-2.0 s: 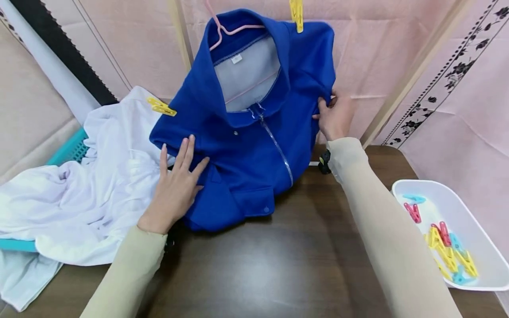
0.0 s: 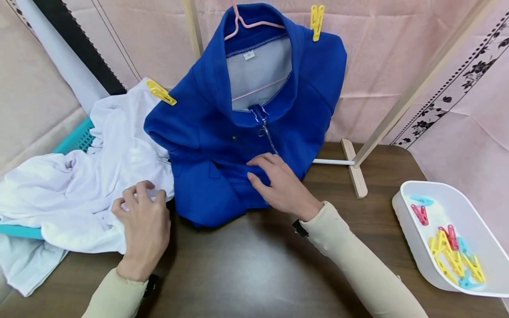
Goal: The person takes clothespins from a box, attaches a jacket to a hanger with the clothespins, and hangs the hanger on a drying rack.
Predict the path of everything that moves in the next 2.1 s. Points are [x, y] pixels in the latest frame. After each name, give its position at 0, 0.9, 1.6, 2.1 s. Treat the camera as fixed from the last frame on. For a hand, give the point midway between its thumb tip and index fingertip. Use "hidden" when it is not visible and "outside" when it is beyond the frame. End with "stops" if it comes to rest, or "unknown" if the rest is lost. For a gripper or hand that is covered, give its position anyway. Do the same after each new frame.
white zip-neck jacket: [95, 181] [83, 175] [79, 187] [106, 181]
pink plastic hanger: hidden hidden [149, 113] [133, 106]
left hand: [155, 200] [49, 194] [142, 212] [112, 189]
right hand: [246, 171] [217, 188] [154, 193] [160, 183]

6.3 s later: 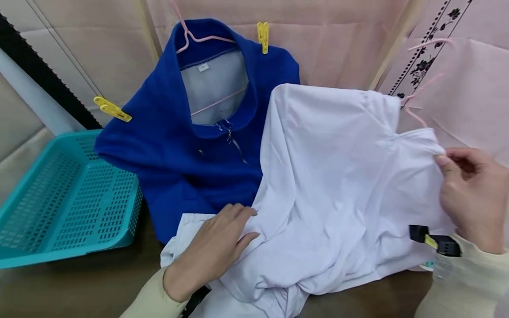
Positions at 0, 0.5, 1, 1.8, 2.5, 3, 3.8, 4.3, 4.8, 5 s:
white zip-neck jacket: [334, 194] [320, 212] [285, 212] [280, 217] [292, 215] [277, 219] [271, 215] stops
pink plastic hanger: [408, 102] [391, 133] [306, 120] [302, 119] [325, 114] [292, 116] [271, 108] stops
left hand: [253, 225] [258, 167] [235, 161] [224, 156] [226, 154] [223, 156] [206, 148] stops
right hand: [435, 155] [428, 163] [331, 157] unknown

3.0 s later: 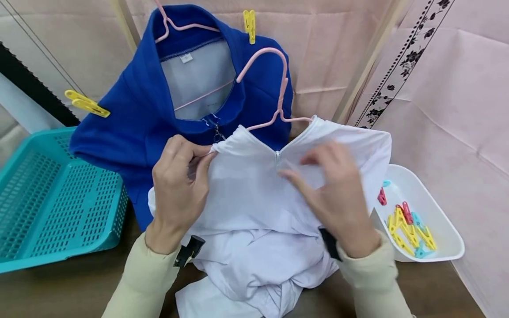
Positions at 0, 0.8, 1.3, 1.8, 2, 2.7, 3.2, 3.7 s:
white zip-neck jacket: [266, 216] [260, 213] [259, 209] [260, 211] [260, 212] [260, 213] stops
pink plastic hanger: [280, 110] [259, 101] [256, 102] [257, 103] [258, 104] [259, 104] [262, 107] [267, 110]
light blue clothespin: [386, 184] [386, 184] [386, 184] [384, 182] [379, 183] [391, 158] [402, 133] [377, 136]
left hand: [209, 153] [191, 144] [191, 143] [191, 144] [192, 144] [192, 145] [194, 146] [197, 146]
right hand: [294, 163] [279, 181] [367, 174] [379, 185] [375, 184] [385, 158] [400, 127] [382, 126]

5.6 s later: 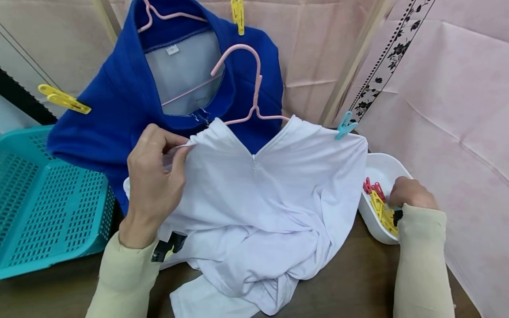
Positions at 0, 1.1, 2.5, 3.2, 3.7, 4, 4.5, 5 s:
white zip-neck jacket: [254, 212] [251, 221] [253, 221] [247, 215] [252, 214] [255, 219] [262, 217] [287, 203]
pink plastic hanger: [255, 104] [277, 114] [290, 124] [312, 116] [319, 115] [321, 123] [321, 136] [356, 132]
light blue clothespin: hidden [286, 157] [221, 143] [177, 146] [195, 149] [193, 154] [189, 145] [254, 92]
left hand: [185, 143] [204, 150] [224, 138] [178, 144] [200, 154] [206, 153] [200, 144] [204, 142]
right hand: [391, 202] [290, 132] [277, 133] [299, 124] [307, 121] [309, 128] [310, 150] [352, 140]

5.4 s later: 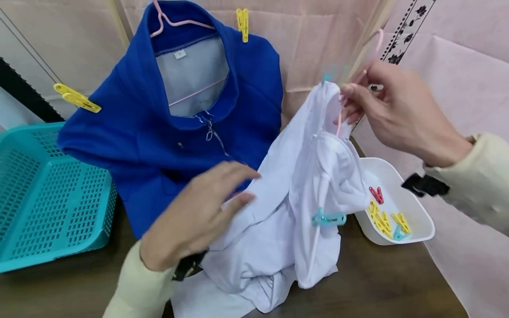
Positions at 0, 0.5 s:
white zip-neck jacket: [290, 203] [275, 184]
pink plastic hanger: [354, 84] [303, 15]
left hand: [256, 183] [283, 195]
right hand: [342, 93] [302, 7]

